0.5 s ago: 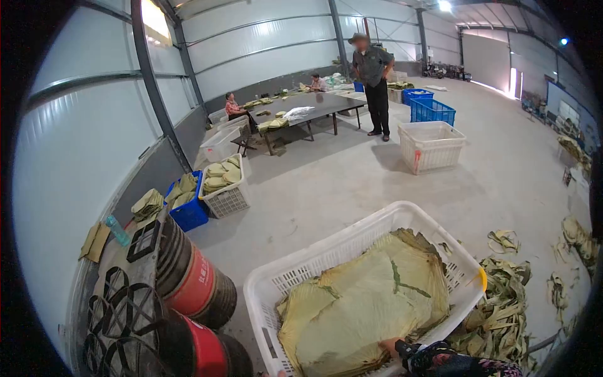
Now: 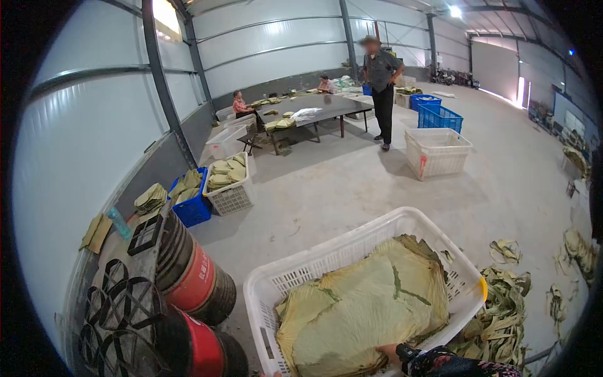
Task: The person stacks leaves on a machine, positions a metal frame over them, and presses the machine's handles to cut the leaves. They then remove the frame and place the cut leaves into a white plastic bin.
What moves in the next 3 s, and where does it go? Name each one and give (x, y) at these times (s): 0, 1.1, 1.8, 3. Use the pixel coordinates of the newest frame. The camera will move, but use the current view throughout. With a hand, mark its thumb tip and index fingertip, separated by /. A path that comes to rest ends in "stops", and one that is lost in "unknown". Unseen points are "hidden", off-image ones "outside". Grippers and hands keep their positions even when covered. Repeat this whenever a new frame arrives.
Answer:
right hand: (376, 349)/(379, 356) (375, 348)/(381, 354) (376, 349)/(383, 354) (386, 357)/(384, 352)

